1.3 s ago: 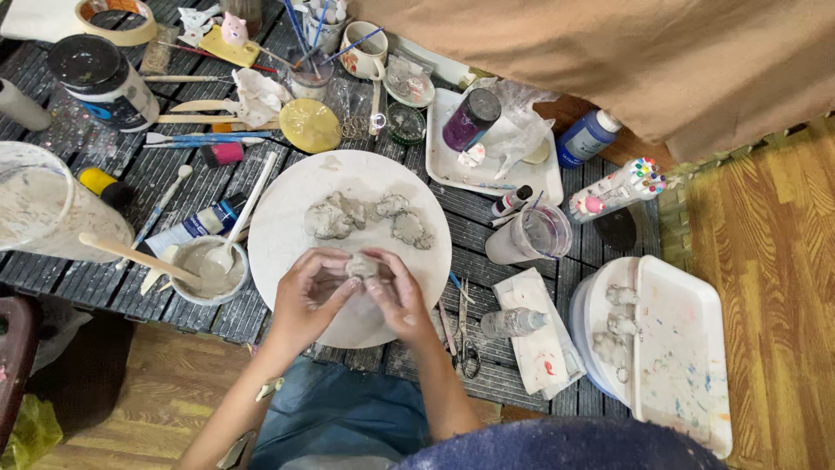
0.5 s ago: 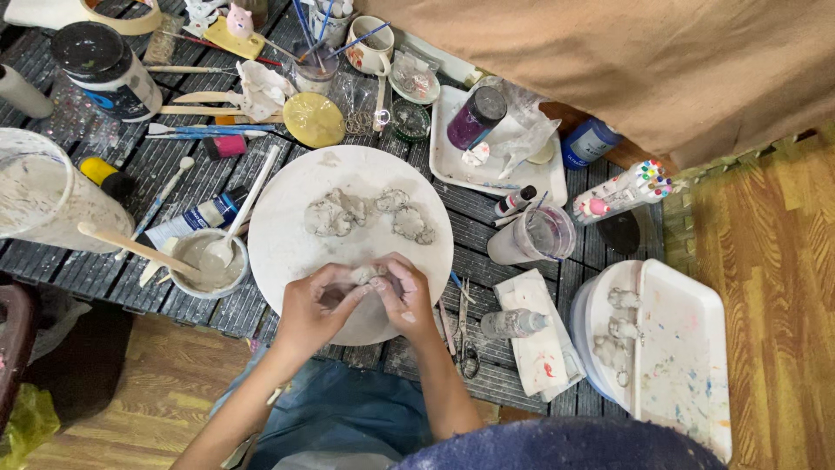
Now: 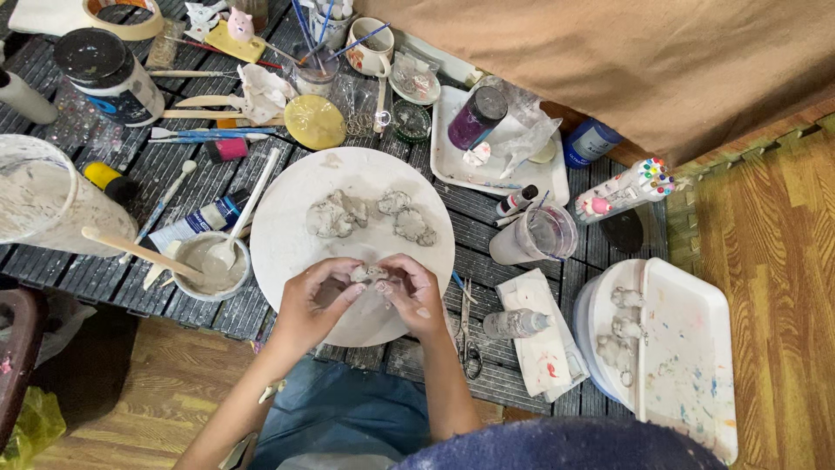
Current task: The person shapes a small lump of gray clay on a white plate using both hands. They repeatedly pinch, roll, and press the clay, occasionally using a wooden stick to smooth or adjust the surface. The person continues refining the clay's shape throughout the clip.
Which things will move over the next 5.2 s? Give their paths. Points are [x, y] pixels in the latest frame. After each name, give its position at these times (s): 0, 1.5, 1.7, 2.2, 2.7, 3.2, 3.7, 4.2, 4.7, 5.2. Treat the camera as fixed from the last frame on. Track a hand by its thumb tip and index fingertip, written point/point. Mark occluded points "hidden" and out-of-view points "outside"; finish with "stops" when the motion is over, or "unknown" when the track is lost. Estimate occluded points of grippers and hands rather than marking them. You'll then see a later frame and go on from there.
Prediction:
left hand: [361, 289]/[358, 266] [363, 290]/[363, 270] [361, 287]/[354, 258] [363, 286]/[363, 270] [359, 292]/[354, 274] [361, 292]/[361, 272] [365, 295]/[354, 289] [362, 283]/[356, 271] [366, 296]/[361, 280] [364, 294]/[365, 280]
right hand: [377, 284]/[379, 267] [384, 279]/[382, 266] [391, 274]/[388, 258] [380, 285]/[384, 273] [371, 287]/[372, 264] [376, 290]/[377, 270] [376, 288]/[385, 280] [376, 281]/[377, 263] [377, 284]/[381, 277] [381, 287]/[384, 284]

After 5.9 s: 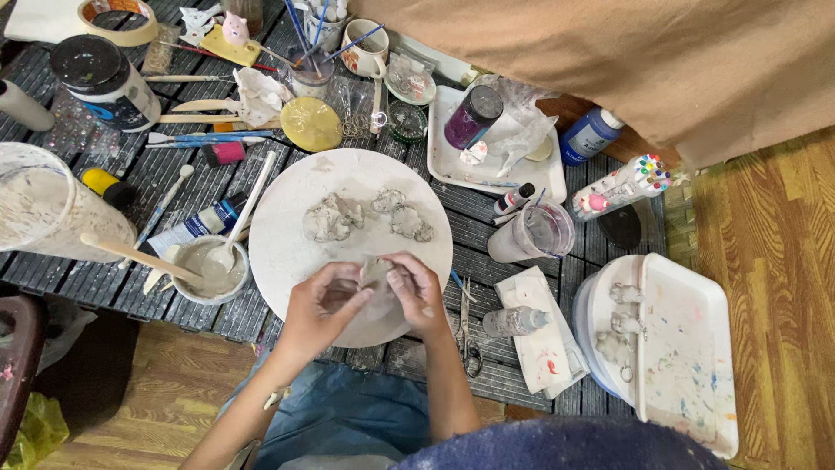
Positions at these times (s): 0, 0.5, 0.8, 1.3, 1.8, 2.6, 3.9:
flattened gray clay lump: [374, 273] [365, 291] [362, 270] [367, 312] [369, 279] [368, 297] [375, 286]
left hand: [368, 295]/[361, 272] [362, 301]/[359, 294] [358, 283]/[356, 270] [364, 297]/[365, 297] [350, 279]/[348, 279] [366, 297]/[366, 291] [360, 296]/[357, 273]
right hand: [384, 272]/[377, 261] [377, 283]/[376, 279] [376, 283]/[373, 259] [366, 307]/[367, 297] [369, 292]/[364, 286] [371, 290]/[363, 289] [370, 298]/[364, 288]

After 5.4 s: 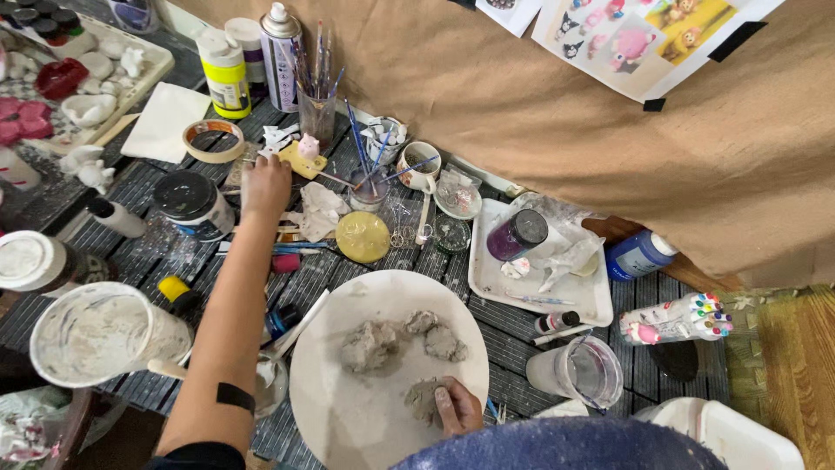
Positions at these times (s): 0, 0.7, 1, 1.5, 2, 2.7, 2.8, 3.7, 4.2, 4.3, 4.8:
flattened gray clay lump: [425, 399] [420, 402] [418, 394] [413, 388] [425, 373] [412, 380] [413, 386] [420, 392] [426, 378] [423, 378] [418, 373]
red paintbrush: [290, 166] [324, 154] [341, 149] [369, 140] [395, 197] stops
left hand: [288, 164]/[286, 154] [264, 156]/[261, 152] [245, 130]/[238, 134] [376, 169]/[363, 158] [387, 203]/[373, 183] [403, 378]/[398, 376] [397, 383]/[399, 378] [405, 385]/[402, 384] [407, 395]/[406, 393] [407, 399]/[409, 396] [406, 390]/[400, 366]
right hand: [440, 388]/[428, 391] [436, 390]/[426, 391] [429, 383]/[419, 385] [422, 378]/[412, 382] [425, 370]/[424, 352] [405, 378]/[398, 372] [408, 382]/[398, 377] [404, 390]/[408, 373] [434, 368]/[420, 366] [447, 373]/[423, 357] [437, 367]/[420, 353]

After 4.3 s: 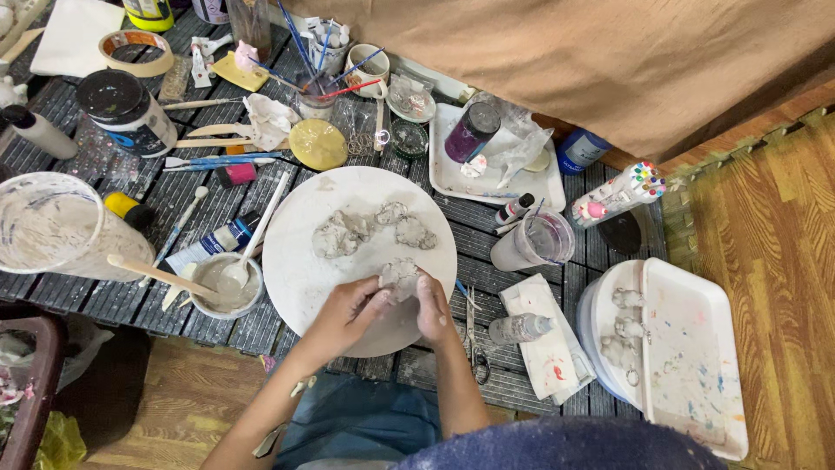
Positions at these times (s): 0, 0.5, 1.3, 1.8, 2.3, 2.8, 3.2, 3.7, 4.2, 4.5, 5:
flattened gray clay lump: [399, 278] [393, 274] [385, 293] [380, 302] [368, 324] [371, 297] [369, 300] [378, 294] stops
white plastic spoon: [261, 230] [261, 230] [261, 230] [261, 230] [261, 230] [261, 230] [261, 230] [261, 230] [261, 230] [267, 256] [284, 289]
wooden stirring stick: [162, 275] [162, 275] [162, 275] [162, 275] [162, 275] [162, 275] [162, 275] [162, 275] [162, 275] [168, 267] [145, 286]
left hand: [386, 296]/[387, 296] [384, 290]/[376, 271] [357, 274]/[354, 254] [343, 272]/[355, 261] [360, 292]/[363, 275] [387, 324]/[382, 279] [390, 342]/[377, 290] [378, 327]/[375, 293] [184, 293]/[153, 279] [206, 259]/[202, 259] [201, 277]/[197, 277]
right hand: [422, 279]/[398, 271] [411, 273]/[395, 266] [400, 272]/[393, 270] [383, 296]/[382, 280] [409, 285]/[395, 284] [415, 282]/[406, 276] [416, 278]/[406, 272] [429, 254]/[419, 251] [319, 208]/[326, 174] [300, 255]/[301, 246] [322, 296]/[305, 287]

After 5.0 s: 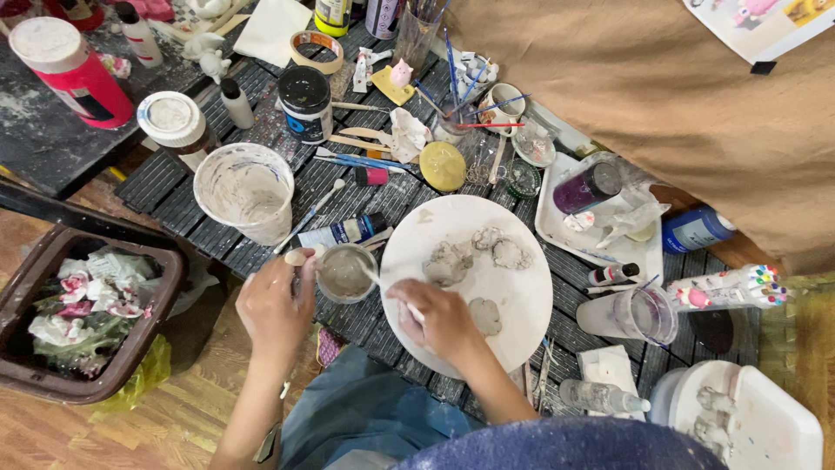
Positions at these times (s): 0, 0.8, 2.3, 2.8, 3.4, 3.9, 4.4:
white plastic spoon: [389, 290] [428, 294] [547, 344] [386, 292] [387, 234] stops
wooden stirring stick: [300, 258] [302, 252] [283, 250] [296, 252] [303, 253] stops
left hand: [314, 256]/[310, 255] [309, 252]/[292, 245] [382, 308]/[381, 299] [288, 274]/[284, 261] [437, 293]/[433, 242] [428, 288]/[437, 237] [429, 283]/[431, 238]
right hand: [403, 302]/[392, 290] [472, 311]/[458, 302] [578, 375]/[561, 359] [391, 303]/[396, 282] [455, 273]/[444, 236] [452, 265]/[452, 239] [455, 266]/[457, 244]

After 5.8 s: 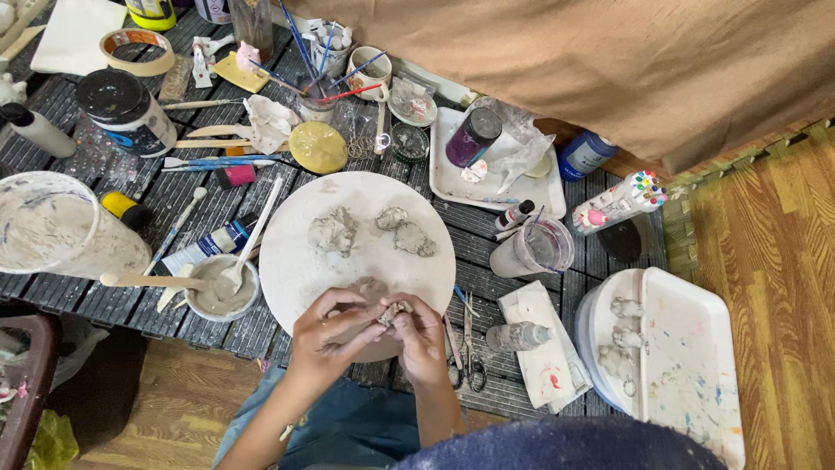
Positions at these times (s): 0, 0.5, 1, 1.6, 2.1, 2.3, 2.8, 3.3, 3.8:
left hand: [380, 333]/[376, 308] [367, 318]/[366, 296] [386, 330]/[383, 308] [387, 343]/[382, 334] [387, 334]/[379, 314] [387, 330]/[379, 314] [373, 334]/[375, 309] [386, 341]/[403, 313] [394, 330]/[390, 295]
right hand: [398, 314]/[383, 299] [422, 319]/[386, 297] [401, 316]/[392, 304] [415, 320]/[394, 298] [395, 333]/[389, 311] [396, 323]/[387, 310] [406, 325]/[400, 313] [404, 328]/[401, 312] [405, 319]/[406, 300]

